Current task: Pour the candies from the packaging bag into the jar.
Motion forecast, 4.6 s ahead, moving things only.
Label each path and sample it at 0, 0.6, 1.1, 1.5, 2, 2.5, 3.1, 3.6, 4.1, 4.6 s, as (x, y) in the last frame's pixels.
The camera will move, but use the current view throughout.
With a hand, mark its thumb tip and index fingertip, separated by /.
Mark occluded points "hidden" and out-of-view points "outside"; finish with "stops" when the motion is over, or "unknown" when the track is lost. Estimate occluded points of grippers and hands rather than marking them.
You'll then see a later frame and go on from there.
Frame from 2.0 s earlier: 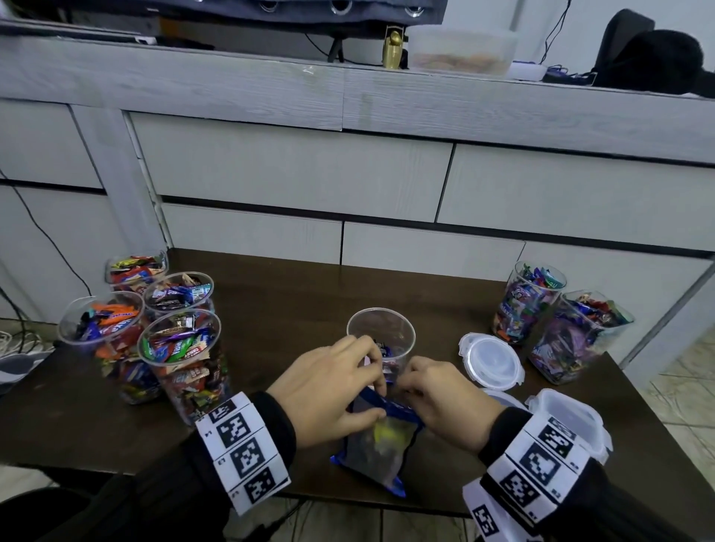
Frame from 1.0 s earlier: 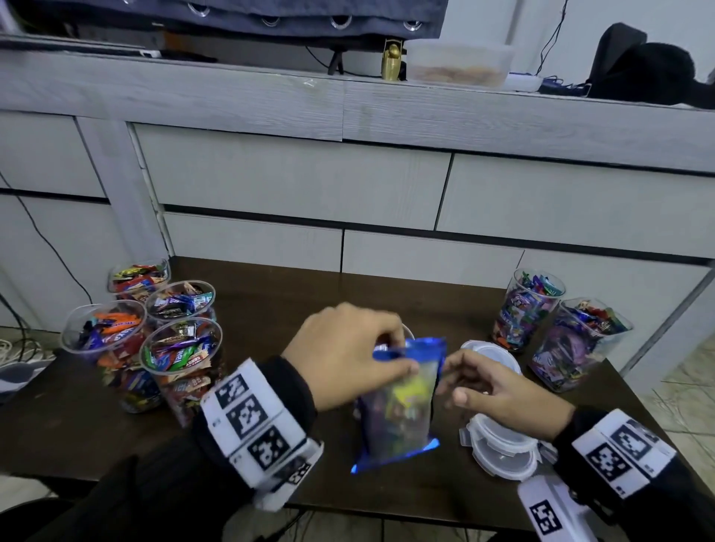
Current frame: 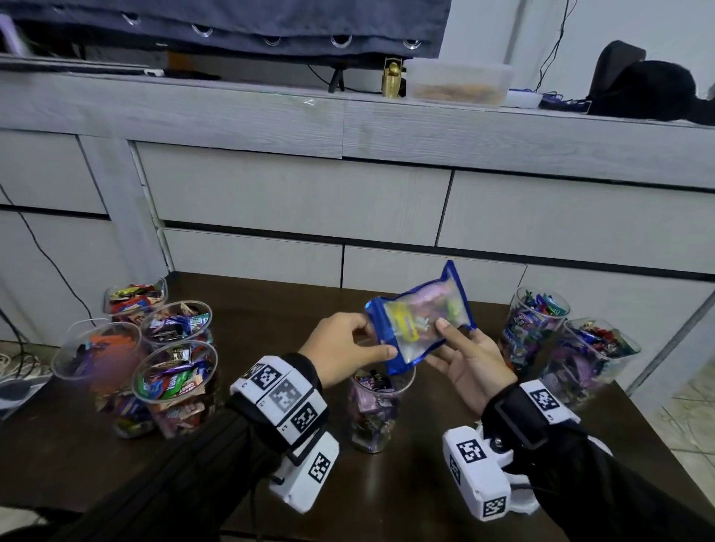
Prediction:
blue-edged clear candy bag: (421, 317) (392, 314) (389, 322) (388, 322) (387, 328) (391, 330) (384, 315) (391, 314) (390, 315) (393, 306)
left hand: (395, 350)/(383, 345) (360, 332)/(371, 324) (380, 344)/(386, 319) (389, 347)/(388, 319) (391, 351)/(393, 323) (367, 345)/(374, 323) (368, 334)/(378, 318) (367, 335)/(375, 320) (374, 335)/(387, 321) (366, 331)/(366, 323)
right hand: (438, 323)/(435, 310) (397, 315)/(416, 288) (392, 322)/(404, 287) (387, 342)/(405, 287) (385, 347)/(397, 301) (402, 356)/(404, 312) (396, 337)/(396, 301) (398, 349)/(401, 299) (387, 352)/(392, 303) (402, 341)/(406, 315)

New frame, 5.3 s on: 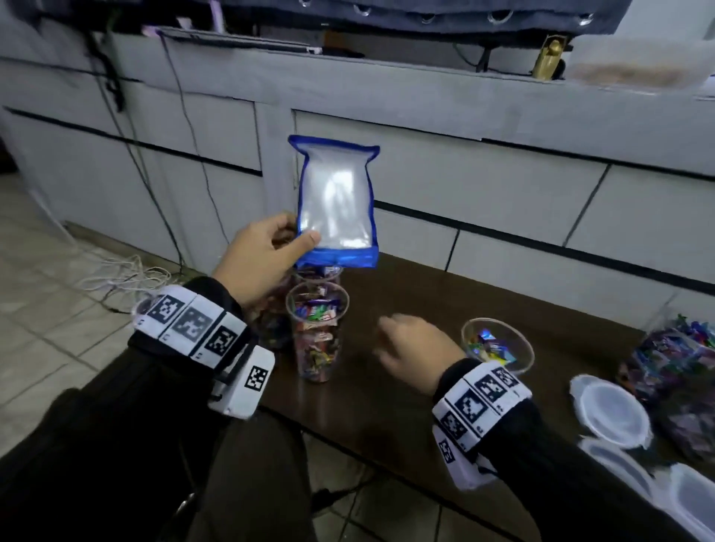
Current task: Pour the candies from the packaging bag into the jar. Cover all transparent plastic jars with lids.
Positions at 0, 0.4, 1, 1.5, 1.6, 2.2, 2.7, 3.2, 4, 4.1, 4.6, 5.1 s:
blue-edged clear candy bag: (336, 202) (154, 352) (156, 473) hidden hidden hidden hidden hidden hidden hidden hidden hidden
round clear jar with yellow and mixed candies: (495, 352) (495, 352) (495, 352) (495, 352) (495, 352) (489, 370) (488, 367) (487, 367) (481, 374) (482, 372) (486, 364) (483, 369)
round clip-on plastic lid: (611, 410) (611, 410) (611, 410) (611, 410) (611, 410) (611, 410) (591, 391) (577, 339) (491, 339) stops
left hand: (315, 235)/(318, 233) (136, 378)/(129, 394) (145, 470)/(119, 500) (212, 322)/(212, 308) (266, 311)/(272, 294) (486, 401)/(474, 312) (498, 393)/(490, 327) (497, 394)/(488, 327) (500, 391)/(488, 327) (501, 395)/(486, 324) (480, 285)/(501, 318) (465, 299)/(495, 319)
right hand: (373, 349)/(375, 333) (353, 411)/(354, 374) (355, 417)/(350, 380) (358, 421)/(357, 386) (359, 405)/(358, 376) (592, 352)/(605, 334) (569, 407)/(615, 383) (555, 348)/(582, 323) (471, 360)/(475, 313) (471, 362)/(475, 317) (470, 369)/(479, 315) (469, 366)/(510, 306)

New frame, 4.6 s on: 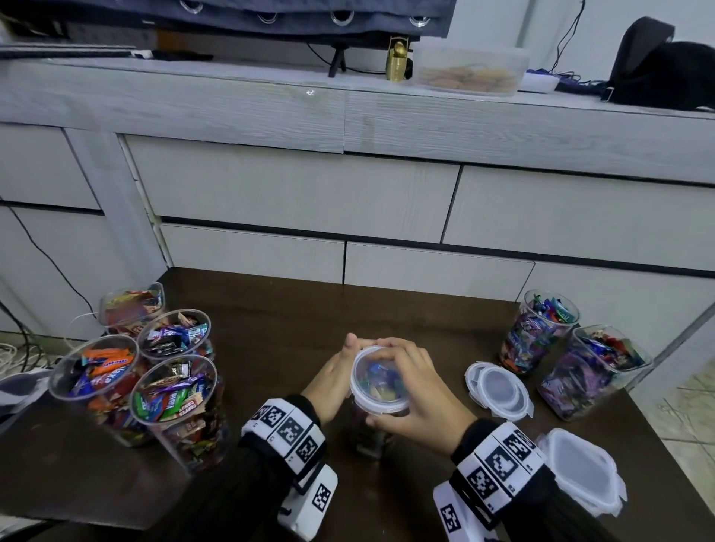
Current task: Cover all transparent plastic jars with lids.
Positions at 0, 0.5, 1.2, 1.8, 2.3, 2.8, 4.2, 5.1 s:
round clear jar with yellow and mixed candies: (377, 411) (378, 412) (380, 411) (381, 408) (372, 405) (403, 338) (424, 313) (424, 313)
round clear jar with blue and mixed candies: (536, 332) (536, 332) (536, 332) (536, 332) (536, 332) (536, 332) (473, 330) (385, 392)
round clip-on plastic lid: (382, 379) (384, 376) (382, 373) (386, 368) (376, 367) (404, 304) (426, 285) (426, 285)
left hand: (352, 333)/(389, 348) (350, 336)/(384, 348) (376, 360)/(385, 340) (364, 332)/(388, 337) (345, 316)/(372, 324) (358, 400)/(351, 376) (364, 407)/(353, 376) (396, 430)/(385, 353)
right hand: (363, 419)/(365, 355) (359, 421)/(393, 335) (403, 392)/(412, 354) (403, 367)/(407, 333) (374, 411)/(362, 354) (404, 336)/(400, 298) (459, 320)/(487, 289) (360, 395)/(383, 333)

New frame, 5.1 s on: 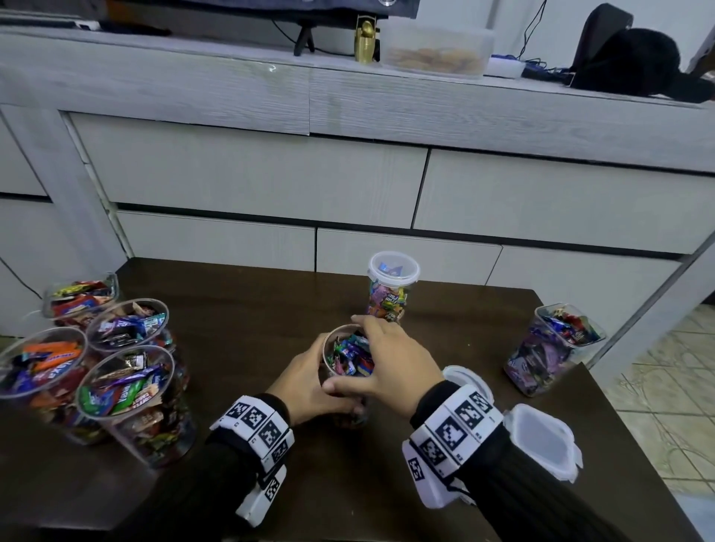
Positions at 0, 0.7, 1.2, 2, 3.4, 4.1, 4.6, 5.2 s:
round clear jar with blue and mixed candies: (350, 374) (355, 376) (346, 387) (343, 392) (353, 387) (392, 364) (437, 313) (445, 306)
round clip-on plastic lid: (467, 381) (453, 386) (363, 342) (352, 352) (358, 349) (401, 326) (451, 278) (454, 276)
left hand: (363, 412)/(353, 337) (366, 411)/(352, 345) (367, 410)/(353, 336) (364, 415)/(352, 333) (369, 381)/(364, 322) (328, 383)/(321, 357) (332, 396)/(324, 361) (333, 395)/(324, 361)
right hand: (324, 378)/(350, 317) (439, 394)/(470, 361) (357, 369)/(355, 320) (350, 388)/(344, 338) (376, 388)/(379, 322) (395, 364)/(381, 318) (441, 306)/(438, 267) (534, 350)/(579, 325)

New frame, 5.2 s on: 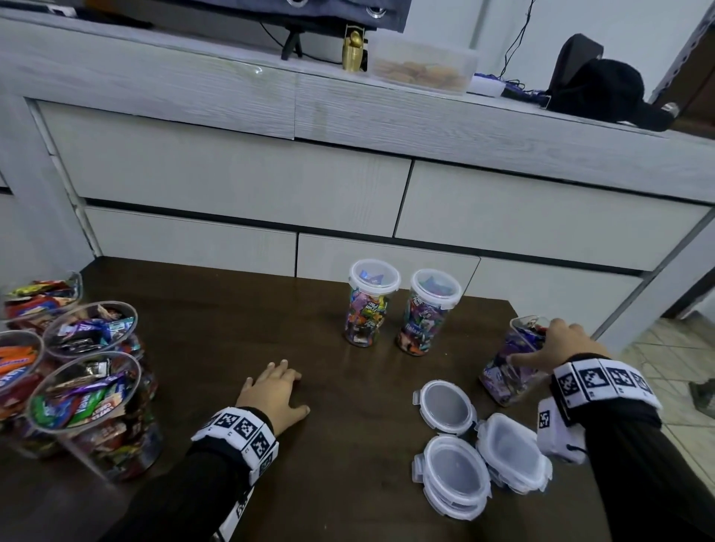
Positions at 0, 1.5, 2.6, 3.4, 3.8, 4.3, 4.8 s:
square clear candy jar: (517, 361) (315, 380) (325, 395) (315, 401) (310, 404) (315, 408) (309, 401)
square clip-on plastic lid: (514, 451) (514, 451) (493, 408) (316, 365) stops
left hand: (310, 404)/(301, 369) (333, 412)/(322, 331) (333, 418)/(325, 345) (324, 416)/(324, 351) (320, 432)/(302, 323) (320, 359)/(321, 332) (309, 348)/(317, 339)
right hand: (509, 361)/(551, 337) (322, 395)/(320, 321) (483, 437)/(499, 390) (307, 397)/(310, 317) (303, 398)/(319, 320) (312, 405)/(327, 312) (354, 377)/(342, 346)

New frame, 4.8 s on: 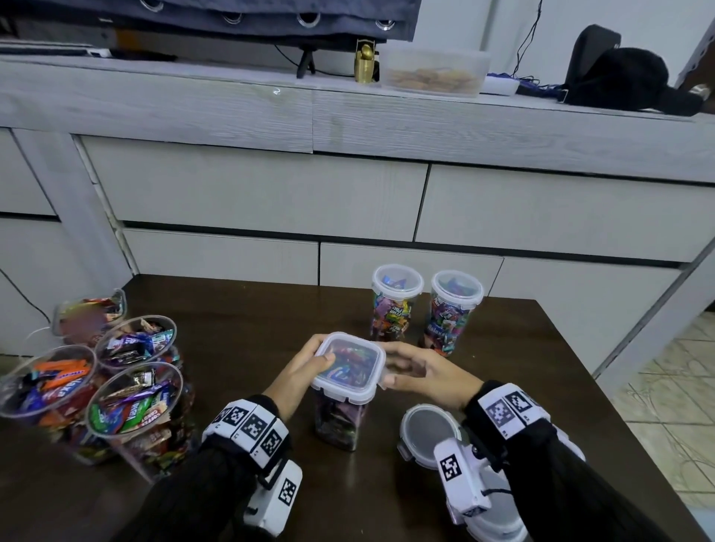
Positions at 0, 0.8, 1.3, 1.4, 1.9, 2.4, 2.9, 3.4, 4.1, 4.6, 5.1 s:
square clear candy jar: (344, 402) (351, 402) (354, 403) (354, 402) (353, 395) (356, 394) (402, 368) (498, 351) (504, 336) stops
square clip-on plastic lid: (350, 365) (354, 366) (359, 367) (359, 366) (359, 356) (356, 362) (405, 334) (508, 317) (514, 307) stops
left hand: (337, 354)/(344, 344) (350, 327)/(364, 336) (350, 310)/(348, 338) (341, 305)/(341, 339) (366, 342)/(353, 335) (347, 328)/(362, 327) (331, 407)/(326, 378) (331, 408)/(327, 377) (349, 394)/(351, 369) (213, 384)/(148, 347) (205, 399)/(181, 347)
right hand: (383, 381)/(370, 351) (389, 387)/(392, 359) (379, 394)/(371, 340) (376, 396)/(372, 341) (357, 391)/(368, 350) (344, 405)/(351, 322) (391, 370)/(399, 309) (492, 350)/(503, 305) (453, 381)/(471, 365) (408, 442)/(438, 398) (408, 460)/(433, 404)

